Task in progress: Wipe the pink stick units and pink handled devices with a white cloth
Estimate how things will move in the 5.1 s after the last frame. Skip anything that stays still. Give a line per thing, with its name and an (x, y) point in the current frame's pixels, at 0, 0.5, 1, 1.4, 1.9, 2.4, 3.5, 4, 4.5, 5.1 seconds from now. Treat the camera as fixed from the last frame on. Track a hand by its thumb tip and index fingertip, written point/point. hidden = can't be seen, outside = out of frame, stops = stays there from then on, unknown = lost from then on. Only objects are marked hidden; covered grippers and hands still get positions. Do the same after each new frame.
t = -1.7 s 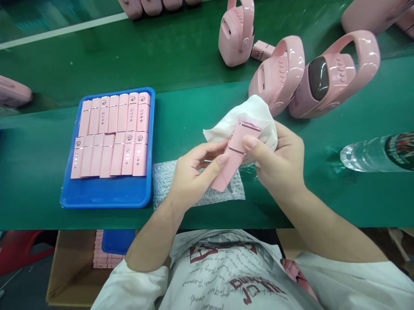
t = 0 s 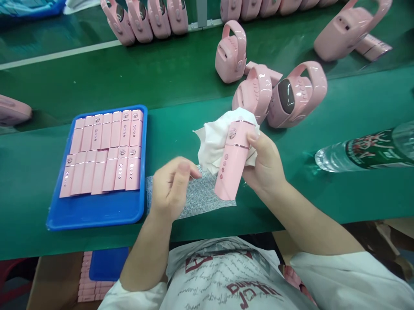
white cloth: (219, 138) (252, 121) (206, 137) (255, 121) (237, 133) (239, 132) (228, 144) (237, 122) (195, 166) (236, 133)
pink stick unit: (233, 161) (216, 163) (203, 172) (223, 154) (235, 161) stops
pink stick unit: (133, 168) (133, 168) (133, 168) (133, 168) (133, 168) (133, 168) (151, 180) (209, 164) (203, 160) (199, 163)
left hand: (191, 164)/(201, 176) (234, 193)/(223, 176) (177, 153)/(216, 164) (239, 175)/(222, 145) unknown
right hand: (246, 130)/(236, 130) (275, 119)/(256, 117) (214, 175)/(195, 164) (283, 113)/(265, 134) (255, 117)/(246, 120) (258, 116)/(246, 116) (238, 129)/(231, 123) (233, 146)/(221, 136) (204, 185)/(187, 176) (251, 122)/(234, 128)

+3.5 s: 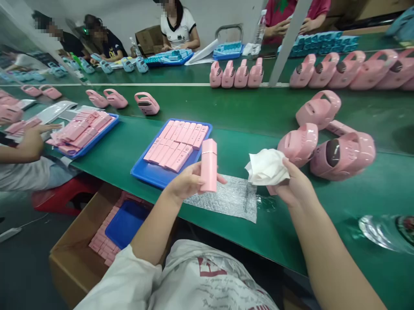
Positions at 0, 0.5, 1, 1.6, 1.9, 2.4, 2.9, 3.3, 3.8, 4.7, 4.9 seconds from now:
white cloth: (267, 167) (282, 151) (239, 169) (278, 160) (276, 159) (242, 167) (279, 159) (276, 154) (258, 159) (277, 160) (276, 160)
pink stick unit: (209, 165) (247, 174) (242, 171) (242, 169) (240, 171) (234, 182) (247, 166) (252, 172) (243, 170) (260, 172) (260, 172)
pink stick unit: (182, 158) (182, 158) (182, 158) (182, 158) (182, 158) (182, 158) (182, 158) (182, 158) (182, 158) (186, 157) (197, 153)
left hand: (207, 181)/(218, 167) (233, 153)/(258, 169) (217, 152)/(255, 166) (242, 159)/(257, 168) (246, 163)/(255, 171) (216, 151)/(257, 170) (249, 170)/(251, 154) (249, 180)/(256, 163) (254, 183)/(249, 158) (187, 165)/(185, 164) (198, 159)/(198, 157)
right hand: (280, 159)/(276, 153) (273, 165)/(265, 156) (241, 183)/(231, 173) (293, 155)/(277, 157) (292, 157)/(275, 162) (241, 187)/(231, 181) (288, 158)/(276, 159) (272, 168)/(262, 164) (263, 164)/(254, 165) (292, 155)/(278, 155) (293, 154)/(277, 154)

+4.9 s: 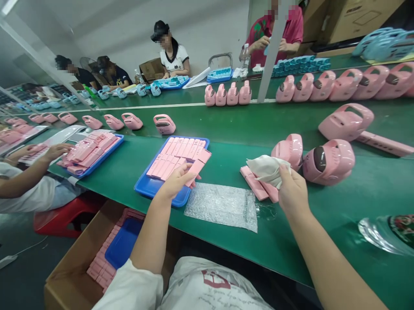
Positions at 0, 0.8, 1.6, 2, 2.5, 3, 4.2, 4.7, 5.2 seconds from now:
white cloth: (268, 169) (279, 167) (272, 166) (270, 167) (240, 179) (279, 165) (236, 179) (245, 177) (287, 167)
pink stick unit: (197, 166) hidden (238, 162) (240, 171) (236, 179) (246, 177) hidden (240, 172) (264, 180)
right hand: (281, 162)/(269, 163) (293, 162)/(281, 164) (291, 157)/(278, 157) (288, 160)/(274, 159) (238, 197)/(229, 186) (289, 167)/(276, 163) (234, 196)/(226, 183) (250, 189)/(238, 180) (310, 161)/(293, 163)

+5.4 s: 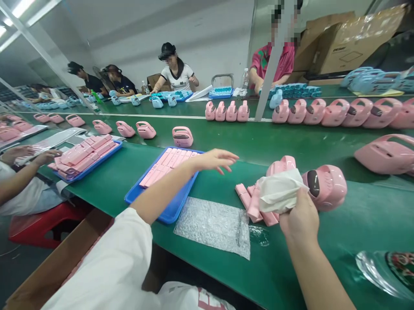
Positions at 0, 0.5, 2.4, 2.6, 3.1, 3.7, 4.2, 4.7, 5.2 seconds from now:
white cloth: (280, 190) (277, 192) (221, 199) (224, 197) (210, 199) (229, 192) (233, 191) (220, 197) (239, 192)
pink handled speaker: (183, 138) (182, 138) (214, 202) (214, 202) (214, 197) (218, 203) (221, 205) (212, 205) (218, 203)
left hand: (231, 163)/(235, 159) (184, 125)/(182, 123) (212, 175)/(215, 180) (210, 175)/(216, 180) (211, 176)/(219, 181) (213, 176)/(218, 180) (216, 178)/(219, 176) (214, 172)/(217, 178) (211, 190)/(213, 170)
right hand: (301, 184)/(289, 183) (298, 183)/(287, 180) (225, 211)/(218, 195) (228, 208)/(221, 192) (212, 217)/(204, 198) (229, 202)/(223, 187) (234, 199)/(227, 192) (221, 212)/(217, 191) (241, 204)/(233, 193)

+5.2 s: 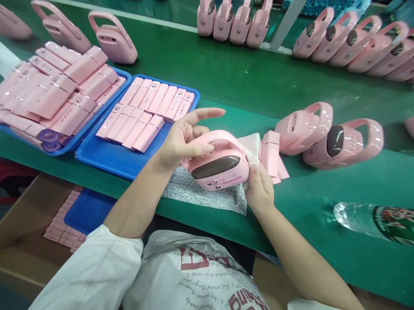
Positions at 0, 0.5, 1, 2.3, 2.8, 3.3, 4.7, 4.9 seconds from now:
white cloth: (251, 151) (261, 153) (259, 149) (270, 163) (290, 158) (269, 161) (268, 166) (251, 172)
pink stick unit: (270, 154) (270, 154) (270, 154) (270, 154) (270, 154) (270, 154) (254, 63) (257, 69)
pink handled speaker: (219, 165) (230, 153) (228, 143) (231, 169) (240, 169) (222, 80) (248, 54) (248, 54)
left hand: (216, 148)/(219, 115) (210, 125)/(206, 121) (202, 124)/(208, 122) (222, 128)/(218, 124) (239, 127)/(233, 102) (239, 44)/(235, 40) (262, 73)/(255, 66) (259, 72)/(254, 63)
right hand: (253, 167)/(239, 151) (244, 171)/(250, 145) (247, 174)/(254, 147) (255, 185)/(252, 158) (298, 169)/(287, 152) (265, 165)/(274, 154) (267, 159)/(259, 151) (241, 166)/(240, 159)

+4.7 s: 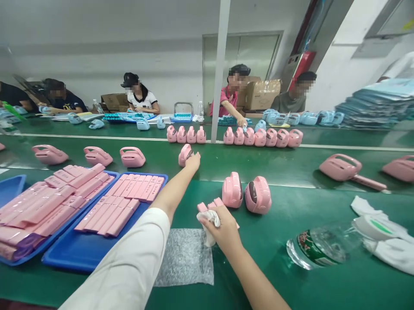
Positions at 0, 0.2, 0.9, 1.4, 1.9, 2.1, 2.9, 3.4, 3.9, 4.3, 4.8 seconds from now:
white cloth: (210, 223) (205, 231) (190, 264) (203, 226) (207, 216) (206, 215) (168, 239) (172, 225) (187, 217) (190, 215) (190, 221)
pink stick unit: (196, 160) (198, 163) (200, 171) stops
pink handled speaker: (133, 158) (133, 158) (136, 160) (167, 211) (173, 246) (174, 240) (158, 225) (155, 230) (166, 230) (169, 240) (167, 243)
left hand: (205, 161)/(202, 158) (203, 161)/(200, 157) (145, 155)/(142, 153) (163, 196)/(165, 202) (174, 238)/(182, 216) (179, 241)/(180, 212) (143, 214)/(168, 209) (151, 208)/(167, 206) (159, 209)/(161, 203) (160, 209)/(166, 207) (159, 209)/(168, 210)
right hand: (203, 218)/(205, 213) (195, 228)/(198, 222) (189, 245)/(184, 248) (206, 212)/(206, 211) (213, 212)/(210, 211) (212, 212)/(209, 209) (173, 254)/(159, 236) (173, 247)/(163, 229) (187, 228)/(183, 213) (193, 226)/(183, 219) (195, 224)/(185, 218)

